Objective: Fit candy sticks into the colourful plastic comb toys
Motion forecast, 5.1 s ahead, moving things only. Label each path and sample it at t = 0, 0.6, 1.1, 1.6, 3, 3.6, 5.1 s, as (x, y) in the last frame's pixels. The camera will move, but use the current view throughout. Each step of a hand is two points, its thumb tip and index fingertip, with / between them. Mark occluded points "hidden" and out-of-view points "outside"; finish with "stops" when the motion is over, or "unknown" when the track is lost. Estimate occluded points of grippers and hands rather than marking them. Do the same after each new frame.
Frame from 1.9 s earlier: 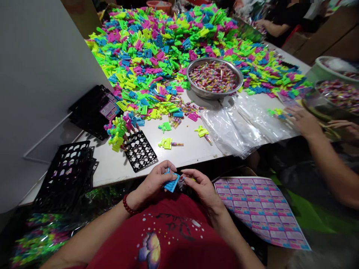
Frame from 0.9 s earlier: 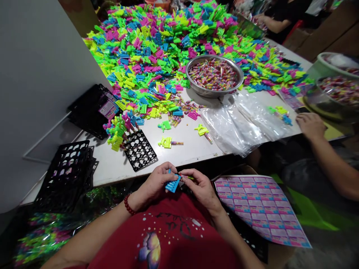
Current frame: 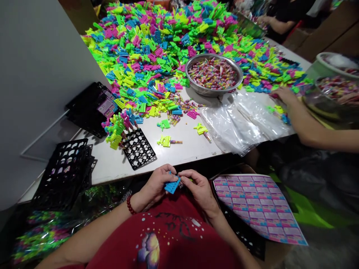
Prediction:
left hand: (179, 179)/(175, 174) (181, 180)/(177, 175) (179, 177)/(175, 172) (180, 176)/(176, 175) (178, 176)/(175, 174) (177, 172)/(173, 171) (174, 168)/(170, 171)
right hand: (182, 178)/(179, 176) (183, 181)/(179, 179) (175, 188)/(180, 169) (172, 199)/(179, 181) (173, 195)/(180, 188) (183, 177)/(180, 183) (178, 181)/(178, 182)

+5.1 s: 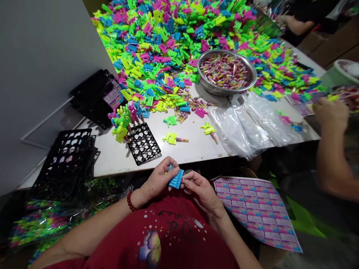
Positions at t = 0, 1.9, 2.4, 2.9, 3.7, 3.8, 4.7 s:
blue plastic comb toy: (176, 179) hidden (193, 165) (186, 169) (186, 165) (185, 165) (182, 166)
candy stick: (185, 180) hidden (208, 171) (199, 178) (195, 169) (195, 169) (192, 173)

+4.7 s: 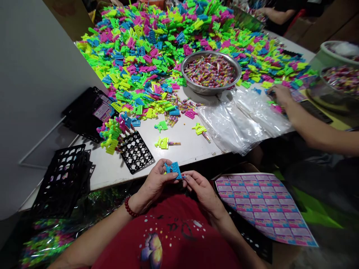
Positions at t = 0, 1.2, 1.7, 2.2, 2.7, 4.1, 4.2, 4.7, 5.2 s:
blue plastic comb toy: (173, 170) (176, 179) (175, 181) (171, 185) (169, 192) (169, 181) (168, 180) (164, 175) (173, 154)
candy stick: (184, 176) (189, 176) (186, 178) (182, 183) (181, 185) (176, 180) (176, 180) (180, 168) (184, 156)
left hand: (178, 174)/(172, 165) (177, 182)/(176, 183) (175, 183)/(175, 183) (179, 185)/(173, 177) (179, 186)/(172, 183) (172, 173)/(168, 171) (171, 172)/(168, 170) (169, 167)/(165, 167) (171, 154)/(169, 152)
right hand: (186, 176)/(180, 177) (186, 176)/(182, 174) (175, 191)/(180, 172) (172, 200)/(175, 179) (180, 187)/(175, 184) (168, 191)/(171, 171) (168, 192)/(170, 173) (168, 184)/(167, 169) (180, 163)/(183, 146)

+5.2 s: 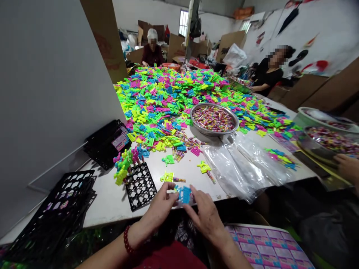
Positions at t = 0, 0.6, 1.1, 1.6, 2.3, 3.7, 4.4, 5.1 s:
blue plastic comb toy: (183, 194) hidden hidden (198, 178) stops
candy stick: (192, 197) hidden hidden (208, 187) stops
green plastic comb toy: (168, 159) (171, 158) (169, 162) (168, 198) (164, 213) (165, 217) (166, 209) (165, 207)
candy stick with red tip: hidden hidden (183, 155) (179, 197) (175, 210) (179, 217) (180, 210) (179, 208)
left hand: (179, 192)/(176, 189) (172, 163)/(171, 156) (171, 164)/(169, 161) (165, 188)/(169, 190) (168, 208)/(167, 203) (173, 212)/(169, 211) (170, 210)/(170, 196) (171, 201)/(169, 205)
right hand: (187, 204)/(190, 185) (179, 157)/(180, 154) (185, 158)/(182, 158) (178, 197)/(175, 193) (173, 214)/(170, 207) (174, 218)/(174, 217) (177, 209)/(176, 206) (180, 209)/(181, 204)

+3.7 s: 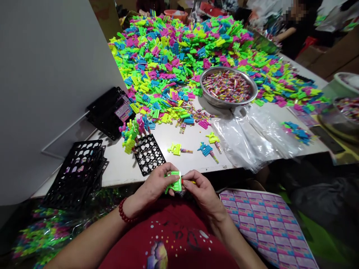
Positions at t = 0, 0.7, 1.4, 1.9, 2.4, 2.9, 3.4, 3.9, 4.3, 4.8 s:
green plastic comb toy: (174, 182) (175, 175) (174, 174) (178, 177) (179, 180) (179, 177) (181, 179) (181, 181) stops
candy stick with red tip: (188, 182) (188, 176) (188, 174) (187, 179) (188, 182) (186, 191) (191, 181) (192, 183) (196, 187) (196, 186)
left hand: (183, 177)/(178, 177) (179, 176)/(178, 164) (180, 168)/(177, 172) (182, 170)/(177, 178) (185, 174)/(179, 180) (185, 173)/(179, 180) (186, 177)/(182, 175) (187, 177)/(181, 175) (189, 180)/(184, 177) (189, 178)/(184, 176)
right hand: (184, 182)/(183, 182) (186, 176)/(184, 173) (189, 175)/(189, 171) (188, 179)/(188, 177) (188, 181)/(187, 182) (186, 189)/(185, 192) (192, 180)/(190, 180) (192, 182)/(190, 183) (194, 186)/(192, 187) (193, 185)/(192, 187)

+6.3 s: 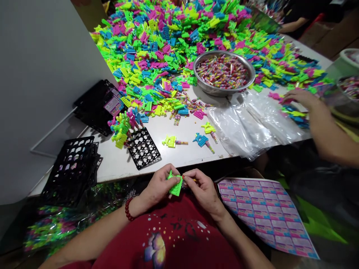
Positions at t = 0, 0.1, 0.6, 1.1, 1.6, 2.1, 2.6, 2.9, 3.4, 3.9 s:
green plastic comb toy: (176, 185) (174, 185) (178, 183) (175, 180) (186, 150) (196, 123) stops
blue plastic comb toy: (183, 111) (183, 111) (183, 111) (183, 111) (183, 111) (183, 111) (183, 111) (180, 115) (172, 124) (166, 162)
black perforated rack holding toys: (142, 147) (142, 147) (142, 147) (142, 147) (142, 147) (142, 147) (127, 142) stops
left hand: (183, 177)/(177, 177) (182, 177)/(177, 176) (185, 176)/(179, 176) (181, 173)/(177, 172) (173, 156)/(175, 156) (160, 162)/(168, 158) (143, 159)/(151, 153) (149, 159)/(151, 154) (146, 149)/(153, 149) (165, 163)/(160, 157)
right hand: (185, 177)/(183, 180) (184, 178)/(182, 180) (174, 198)/(177, 178) (175, 188)/(174, 170) (188, 158)/(190, 140) (185, 140)/(181, 139) (177, 120)/(175, 118) (183, 116)/(181, 111) (176, 128)/(171, 123) (179, 161)/(177, 151)

